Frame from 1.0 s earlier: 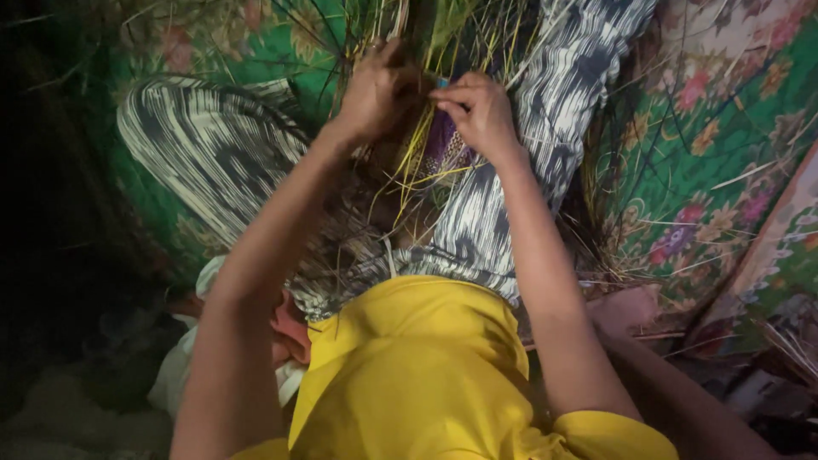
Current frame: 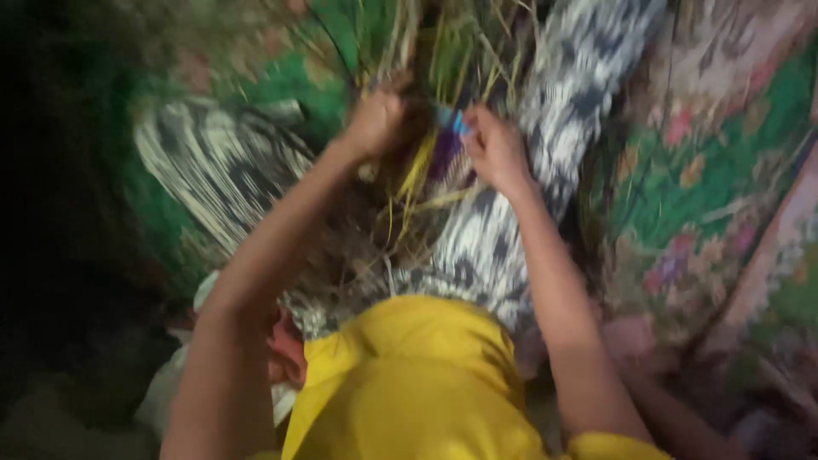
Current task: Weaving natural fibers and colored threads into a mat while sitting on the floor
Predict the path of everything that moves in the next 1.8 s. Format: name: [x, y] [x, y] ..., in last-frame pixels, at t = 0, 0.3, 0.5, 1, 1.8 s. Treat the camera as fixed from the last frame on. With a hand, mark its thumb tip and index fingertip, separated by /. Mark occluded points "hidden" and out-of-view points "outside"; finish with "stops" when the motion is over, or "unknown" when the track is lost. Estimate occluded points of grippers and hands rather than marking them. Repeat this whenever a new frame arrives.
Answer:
left hand: [419, 123]/[420, 113] [418, 122]/[424, 103] [406, 97]/[401, 94] [402, 100]/[420, 80] [409, 117]/[418, 84]
right hand: [469, 141]/[464, 121] [466, 120]/[457, 104] [433, 143]/[427, 126] [418, 145]/[412, 134] [447, 64]/[439, 58]

